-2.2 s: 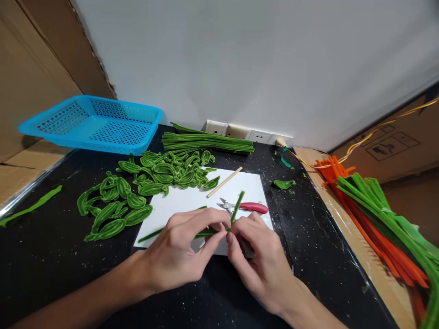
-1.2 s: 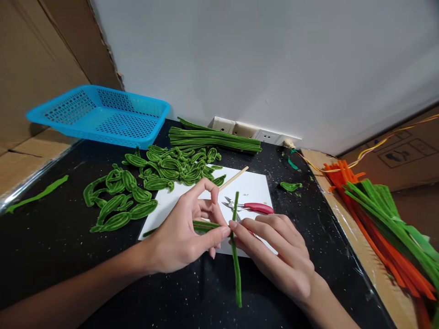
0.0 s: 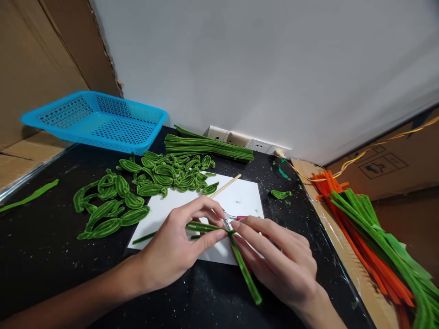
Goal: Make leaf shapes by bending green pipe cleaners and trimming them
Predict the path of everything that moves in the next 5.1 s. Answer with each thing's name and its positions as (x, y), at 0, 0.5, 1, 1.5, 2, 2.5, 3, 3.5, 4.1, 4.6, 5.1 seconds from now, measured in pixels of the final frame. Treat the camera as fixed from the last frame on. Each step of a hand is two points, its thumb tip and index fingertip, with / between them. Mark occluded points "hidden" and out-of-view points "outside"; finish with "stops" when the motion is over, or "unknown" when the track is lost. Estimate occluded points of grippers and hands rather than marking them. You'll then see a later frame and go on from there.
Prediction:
folded green pipe cleaner: (229, 233) (228, 240) (229, 236) (225, 236) (223, 242) (225, 237) (244, 232) (222, 245) (228, 235) stops
left hand: (226, 229)/(224, 218) (232, 236)/(229, 253) (216, 244)/(219, 256) (222, 234)/(218, 253) (223, 244)/(222, 259) (211, 242)/(210, 260) (231, 236)/(230, 241) (230, 228)/(222, 241) (233, 234)/(223, 230) (230, 235)/(226, 244) (223, 239)/(226, 237)
right hand: (245, 235)/(235, 229) (244, 250)/(232, 242) (229, 241)/(226, 250) (239, 235)/(232, 234) (240, 253)/(226, 242) (222, 239)/(224, 256) (245, 230)/(244, 246) (225, 241)/(229, 261) (231, 235)/(230, 245) (226, 239)/(227, 234) (226, 244)/(226, 237)

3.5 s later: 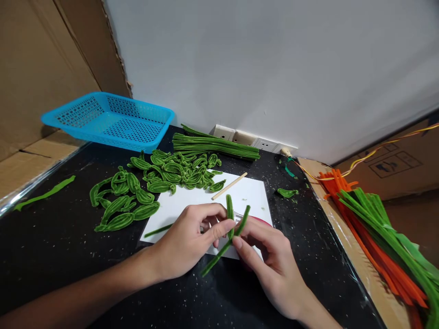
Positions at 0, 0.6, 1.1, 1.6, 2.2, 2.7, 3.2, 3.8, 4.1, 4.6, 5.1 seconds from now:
folded green pipe cleaner: (232, 239) (237, 230) (236, 229) (236, 229) (235, 247) (236, 226) (239, 228) (244, 243) (241, 240) (237, 234) (237, 240)
left hand: (240, 224)/(231, 236) (243, 229)/(232, 226) (239, 230)/(235, 239) (232, 234)/(235, 232) (235, 246)/(230, 257) (233, 225)/(234, 233) (215, 234)/(235, 228) (215, 249)/(240, 239) (223, 240)/(233, 240) (238, 231)/(236, 245) (240, 247)/(237, 252)
right hand: (235, 236)/(238, 255) (240, 230)/(239, 240) (235, 234)/(237, 229) (236, 239)/(235, 233) (234, 251)/(239, 245) (249, 227)/(248, 236) (256, 227)/(257, 248) (248, 236)/(243, 249) (239, 244)/(241, 245) (245, 243)/(239, 239) (257, 248)/(253, 239)

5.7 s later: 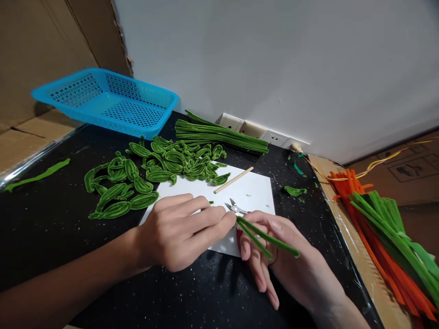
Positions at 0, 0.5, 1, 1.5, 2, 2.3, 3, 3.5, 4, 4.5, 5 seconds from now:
folded green pipe cleaner: (238, 219) (241, 230) (243, 230) (241, 245) (237, 217) (240, 231) (241, 236) (237, 215) (241, 226) (241, 226) (240, 230)
left hand: (224, 227)/(234, 221) (231, 230)/(236, 227) (236, 229)/(241, 233) (243, 248)/(229, 262) (232, 218)/(237, 222) (233, 234)/(237, 241) (239, 231)/(237, 251) (234, 213)/(237, 219) (230, 227)/(238, 228) (234, 226)/(239, 234) (230, 229)/(239, 231)
right hand: (260, 219)/(239, 225) (239, 243)/(238, 234) (247, 237)/(246, 240) (256, 258)/(242, 267) (260, 235)/(255, 239) (239, 239)/(237, 230) (252, 244)/(245, 256) (247, 243)/(240, 233) (242, 232)/(239, 227) (247, 235)/(250, 218) (232, 241)/(232, 225)

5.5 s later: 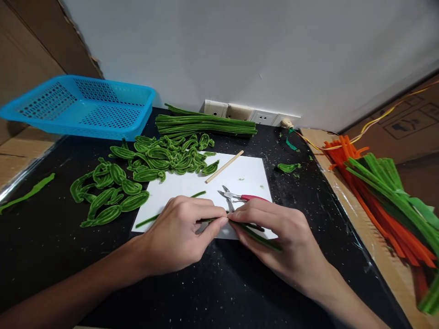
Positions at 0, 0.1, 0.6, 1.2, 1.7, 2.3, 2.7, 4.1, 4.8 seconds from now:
left hand: (224, 219)/(222, 233) (227, 217)/(223, 235) (234, 222)/(220, 229) (234, 224)/(213, 242) (231, 214)/(227, 228) (216, 217)/(225, 219) (229, 222)/(225, 239) (234, 211)/(223, 227) (239, 222)/(233, 230)
right hand: (238, 224)/(227, 226) (240, 223)/(226, 224) (240, 217)/(228, 214) (236, 239)/(233, 252) (240, 222)/(229, 223) (222, 229)/(225, 237) (233, 230)/(237, 243) (233, 221)/(230, 217) (231, 220)/(232, 220)

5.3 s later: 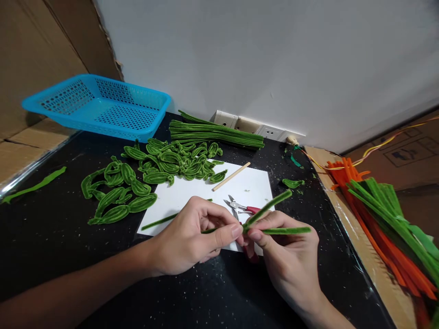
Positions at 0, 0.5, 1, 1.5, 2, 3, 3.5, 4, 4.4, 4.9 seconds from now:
folded green pipe cleaner: (245, 228) (239, 234) (236, 217) (240, 228) (238, 252) (240, 239) (244, 230) (239, 239) (244, 242) (239, 214)
left hand: (253, 239)/(245, 247) (233, 232)/(232, 243) (224, 223)/(234, 217) (226, 231)/(234, 225) (240, 248)/(227, 267) (234, 238)/(240, 258) (242, 229)/(244, 245) (245, 234)/(233, 260) (248, 249)/(237, 259) (242, 216)/(221, 229)
right hand: (247, 227)/(249, 234) (274, 200)/(255, 203) (242, 225)/(237, 224) (241, 236)/(242, 244) (256, 248)/(240, 243) (245, 236)/(244, 246) (250, 222)/(244, 239) (247, 240)/(239, 249) (251, 245)/(244, 246) (262, 212)/(257, 217)

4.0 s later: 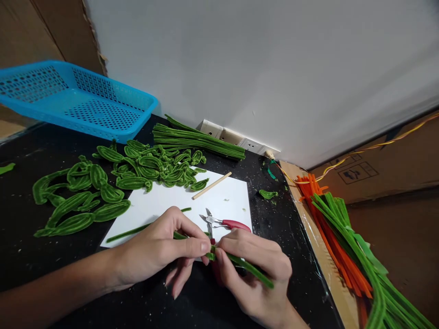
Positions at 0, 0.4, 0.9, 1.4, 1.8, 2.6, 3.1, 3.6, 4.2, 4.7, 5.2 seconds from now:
folded green pipe cleaner: (212, 249) (217, 253) (215, 224) (222, 231) (218, 225) (218, 226) (219, 229) (217, 224) (218, 233) (218, 241) (217, 241)
left hand: (218, 245)/(205, 273) (220, 260)/(209, 271) (218, 225)/(197, 239) (222, 228)/(209, 250) (220, 230)/(212, 245) (214, 223)/(207, 243) (215, 234)/(213, 230) (209, 229)/(208, 229) (207, 237)/(219, 239) (217, 239)/(216, 247) (214, 238)/(212, 256)
right hand: (220, 251)/(211, 260) (224, 255)/(217, 257) (237, 222)/(232, 227) (236, 240)/(221, 243) (232, 219)/(220, 249) (233, 223)/(226, 236) (225, 233)/(223, 231) (241, 229)/(227, 225) (226, 231)/(220, 237) (225, 234)/(221, 247) (225, 236)/(223, 239)

